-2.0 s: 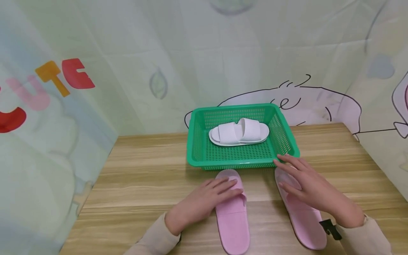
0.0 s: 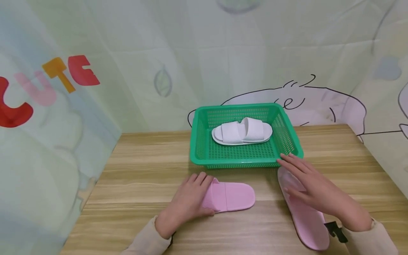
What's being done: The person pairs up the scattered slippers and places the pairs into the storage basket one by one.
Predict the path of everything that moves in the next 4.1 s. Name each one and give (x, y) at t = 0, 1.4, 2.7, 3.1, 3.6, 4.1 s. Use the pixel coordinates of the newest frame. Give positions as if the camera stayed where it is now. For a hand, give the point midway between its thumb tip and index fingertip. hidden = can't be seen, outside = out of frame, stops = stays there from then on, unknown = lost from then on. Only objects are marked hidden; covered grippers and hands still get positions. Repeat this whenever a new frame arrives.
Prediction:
pink slipper: (303, 212) (298, 208) (291, 199) (291, 199) (294, 198) (287, 192)
right hand: (272, 174) (282, 182) (289, 194) (287, 194) (292, 195) (286, 190)

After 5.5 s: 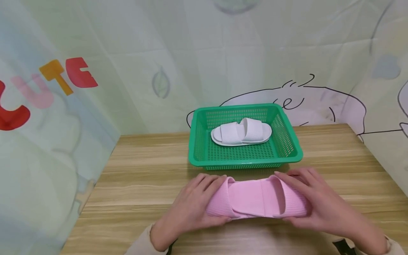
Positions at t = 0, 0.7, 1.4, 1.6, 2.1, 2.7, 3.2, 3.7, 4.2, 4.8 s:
pink slipper: (223, 200) (226, 201) (231, 202) (231, 202) (232, 203) (233, 205) (237, 208) (239, 209) stops
pink slipper: (273, 198) (266, 199) (260, 200) (260, 200) (259, 201) (258, 202) (259, 206) (260, 207) (259, 209) (261, 210)
left hand: (221, 197) (225, 196) (229, 199) (230, 199) (230, 199) (231, 201) (234, 205) (235, 206) (236, 209) (232, 203)
right hand: (270, 196) (262, 196) (256, 197) (254, 198) (251, 201) (247, 204) (247, 208) (246, 209) (247, 211) (252, 213)

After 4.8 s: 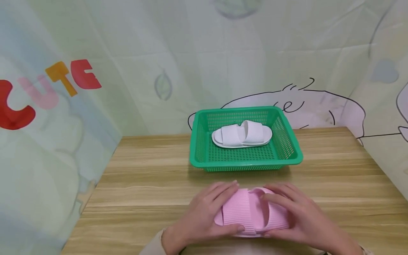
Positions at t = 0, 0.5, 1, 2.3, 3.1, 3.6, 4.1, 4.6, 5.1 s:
pink slipper: (240, 212) (245, 214) (246, 214) (247, 212) (249, 202) (252, 192) (250, 185) (246, 174) (243, 166)
pink slipper: (261, 211) (267, 213) (267, 214) (269, 212) (272, 201) (275, 192) (273, 184) (268, 173) (264, 164)
left hand: (232, 204) (213, 184) (209, 178) stops
right hand: (253, 215) (257, 216) (258, 216) (261, 214) (264, 206) (268, 197) (267, 188) (262, 178) (258, 168)

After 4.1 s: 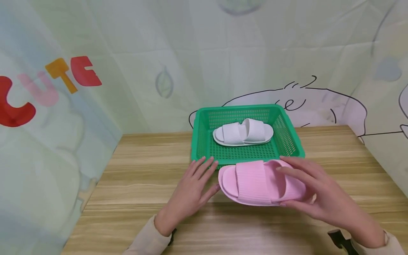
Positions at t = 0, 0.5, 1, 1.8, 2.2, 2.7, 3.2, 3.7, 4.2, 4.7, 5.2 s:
pink slipper: (253, 183) (249, 172) (245, 164) (243, 155) (241, 150) (240, 146) (239, 145) (238, 142) (238, 144) (238, 146) (237, 147)
pink slipper: (276, 182) (271, 171) (267, 162) (263, 153) (261, 148) (259, 145) (257, 144) (255, 141) (254, 143) (253, 144) (252, 146)
right hand: (270, 187) (266, 176) (261, 167) (258, 156) (256, 153) (252, 148) (249, 148) (249, 143) (247, 144) (246, 144) (244, 146)

